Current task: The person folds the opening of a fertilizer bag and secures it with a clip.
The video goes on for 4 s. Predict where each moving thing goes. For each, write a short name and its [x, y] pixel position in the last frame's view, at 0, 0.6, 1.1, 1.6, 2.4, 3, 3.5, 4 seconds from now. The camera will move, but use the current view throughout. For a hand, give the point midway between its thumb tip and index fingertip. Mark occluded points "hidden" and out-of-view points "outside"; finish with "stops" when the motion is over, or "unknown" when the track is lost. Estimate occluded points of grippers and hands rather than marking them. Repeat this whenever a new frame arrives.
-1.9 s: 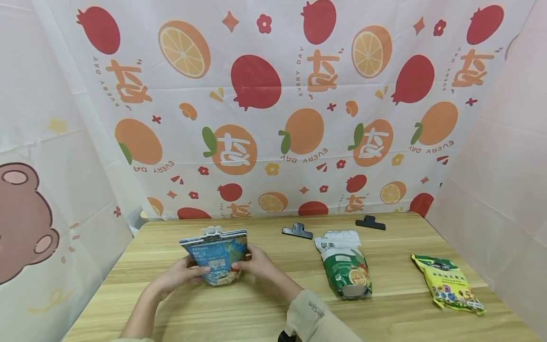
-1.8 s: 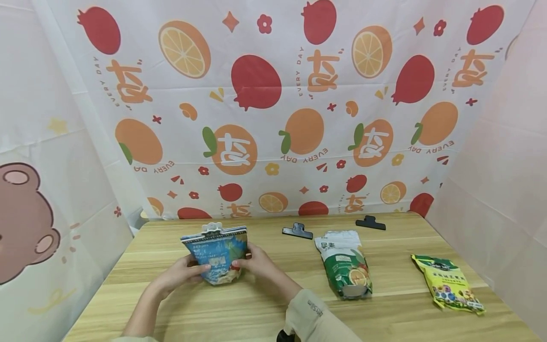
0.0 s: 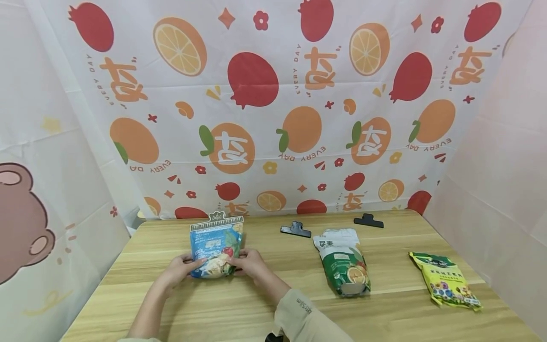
blue fertilizer bag with clip: [215, 249] [209, 259] [204, 261] stops
left hand: [184, 259] [176, 265] [169, 264] [164, 263] [168, 252] [255, 250] [302, 267] [323, 274]
right hand: [217, 257] [208, 264] [200, 265] [197, 265] [220, 256] [312, 229] [348, 249] [344, 263]

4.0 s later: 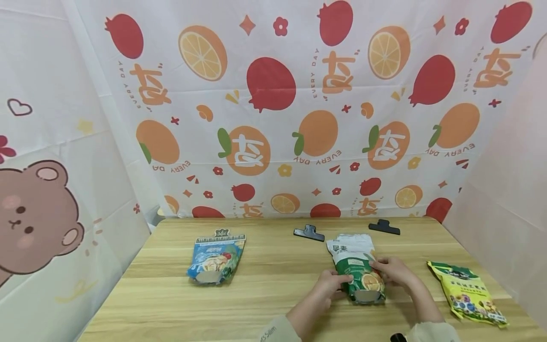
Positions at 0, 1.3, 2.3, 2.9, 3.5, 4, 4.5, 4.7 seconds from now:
green and white fertilizer bag: [356, 268] [354, 271] [329, 273] [315, 271] [309, 268] stops
left hand: [336, 278] [327, 280] [302, 285] [286, 282] [278, 274] [280, 264] stops
right hand: [358, 268] [354, 267] [330, 271] [316, 269] [310, 265] [308, 263] stops

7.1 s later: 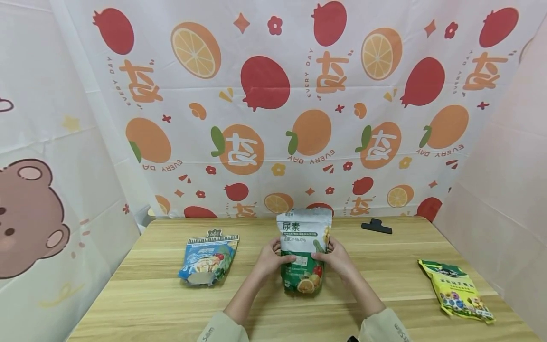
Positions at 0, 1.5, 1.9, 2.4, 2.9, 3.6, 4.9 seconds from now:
left hand: [276, 249] [276, 245] [278, 245] [277, 246] [276, 245] [271, 222] [276, 224]
right hand: [301, 245] [301, 241] [301, 248] [300, 249] [299, 246] [310, 224] [319, 219]

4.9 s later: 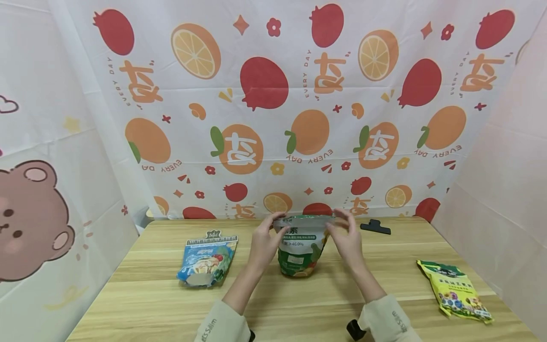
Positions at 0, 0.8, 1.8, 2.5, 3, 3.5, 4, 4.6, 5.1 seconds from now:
left hand: [273, 221] [272, 219] [281, 227] [279, 229] [283, 233] [284, 235] [284, 235] [276, 237] [276, 236]
right hand: [316, 218] [298, 226] [296, 227] [296, 228] [292, 233] [290, 235] [291, 234] [301, 234] [302, 234]

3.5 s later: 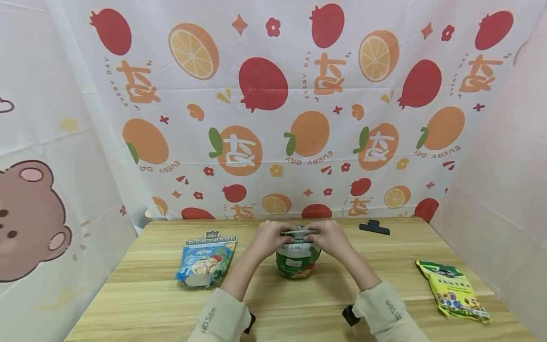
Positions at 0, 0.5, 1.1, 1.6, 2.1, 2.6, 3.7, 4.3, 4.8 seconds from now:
left hand: [283, 237] [282, 237] [275, 239] [274, 238] [272, 235] [271, 234] [268, 234] stops
right hand: [288, 237] [289, 236] [299, 236] [301, 236] [301, 235] [300, 232] [307, 226] stops

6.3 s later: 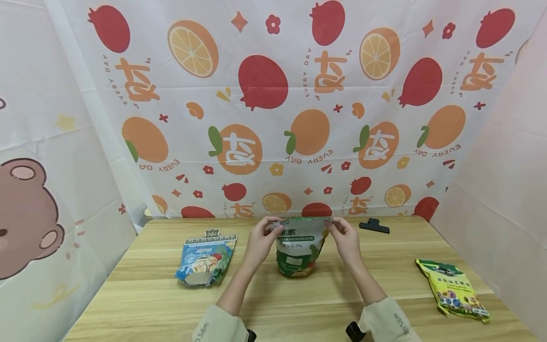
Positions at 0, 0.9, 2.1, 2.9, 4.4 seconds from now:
left hand: [268, 225] [273, 230] [280, 237] [280, 237] [276, 234]
right hand: [312, 222] [312, 228] [294, 237] [294, 237] [299, 235]

